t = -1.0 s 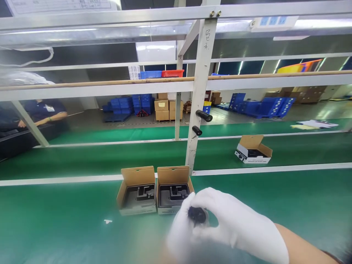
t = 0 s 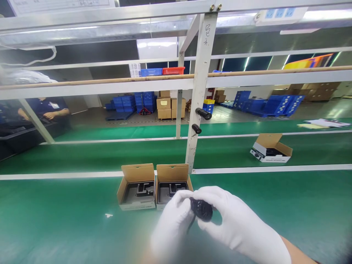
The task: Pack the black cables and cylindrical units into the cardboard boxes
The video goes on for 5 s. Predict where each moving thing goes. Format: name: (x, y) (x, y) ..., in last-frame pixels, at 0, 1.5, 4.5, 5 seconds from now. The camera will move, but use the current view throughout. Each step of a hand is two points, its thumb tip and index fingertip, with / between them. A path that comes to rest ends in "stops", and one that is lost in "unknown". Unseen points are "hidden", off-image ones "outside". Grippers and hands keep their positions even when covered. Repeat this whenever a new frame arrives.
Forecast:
black cylindrical unit with cable: (201, 209) (160, 198) (259, 156) (259, 156)
left hand: (193, 200)/(198, 199) (154, 183)/(160, 176) unknown
right hand: (202, 215)/(189, 199) (166, 197)/(163, 189) unknown

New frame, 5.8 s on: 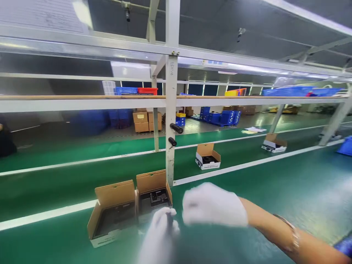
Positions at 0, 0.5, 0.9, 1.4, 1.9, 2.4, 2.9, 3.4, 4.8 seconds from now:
black cylindrical unit with cable: (168, 220) (150, 216) (170, 222) (177, 218) (184, 213) (164, 189) (153, 205) (146, 223) (172, 220)
open cardboard box with black insert: (154, 194) (154, 194) (154, 194) (154, 194) (154, 194) (154, 194) (154, 194) (162, 209) (167, 211)
left hand: (167, 214)/(171, 213) (149, 205)/(156, 213) (171, 202)/(179, 207) (176, 208)/(174, 198) unknown
right hand: (188, 210)/(192, 208) (173, 146)/(175, 143) (180, 234)/(170, 229) (187, 220)/(181, 215) (188, 224)/(177, 210) (172, 194)/(167, 181) (165, 191)/(162, 190) (173, 210)/(169, 205) (179, 232)/(178, 230)

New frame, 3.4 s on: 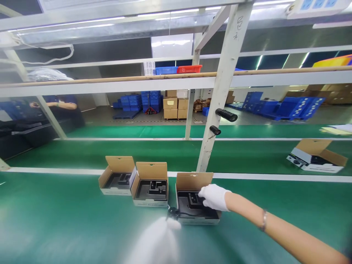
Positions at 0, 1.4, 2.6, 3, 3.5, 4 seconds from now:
black cylindrical unit with cable: (187, 210) (214, 215) (235, 157) (289, 167) stops
open cardboard box with black insert: (196, 199) (205, 204) (233, 154) (287, 160) stops
left hand: (168, 222)/(179, 226) (199, 229)/(197, 226) unknown
right hand: (206, 203)/(201, 197) (213, 227)/(211, 224) (233, 174)/(232, 171) unknown

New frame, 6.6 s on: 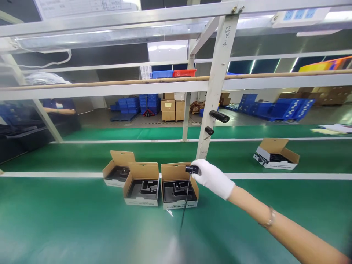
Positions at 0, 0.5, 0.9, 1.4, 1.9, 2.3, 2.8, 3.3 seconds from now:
black cylindrical unit with cable: (192, 170) (183, 196) (181, 205) (184, 210) (186, 208) (189, 204) (183, 201) (213, 206)
open cardboard box with black insert: (179, 187) (179, 187) (178, 185) (184, 194) (184, 194) (186, 199) (184, 194) (223, 200)
right hand: (195, 175)/(192, 169) (189, 184)/(186, 183) (190, 185)/(188, 185) (186, 223)/(183, 213) (197, 204)/(186, 191) (198, 208)/(199, 203) (190, 223)/(189, 215) (233, 227)/(227, 220)

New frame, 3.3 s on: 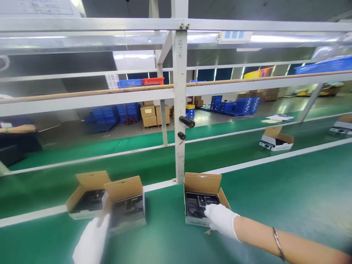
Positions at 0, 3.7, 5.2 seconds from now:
black cylindrical unit with cable: (198, 209) (273, 153) (273, 153)
open cardboard box with black insert: (205, 200) (269, 150) (269, 150)
open cardboard box with black insert: (125, 205) (165, 206) (165, 206)
left hand: (108, 219)/(105, 221) outside/(278, 257) (261, 233)/outside
right hand: (216, 226)/(211, 220) outside unknown

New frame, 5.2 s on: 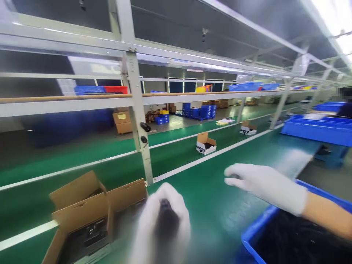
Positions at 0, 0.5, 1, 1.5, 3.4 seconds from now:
black cylindrical unit with cable: (166, 216) (143, 218) (130, 220) hidden (111, 229)
left hand: (155, 192)/(172, 213) (112, 225)/(118, 237) (128, 198)/(138, 209) (137, 208)/(139, 198) (76, 254)/(98, 242)

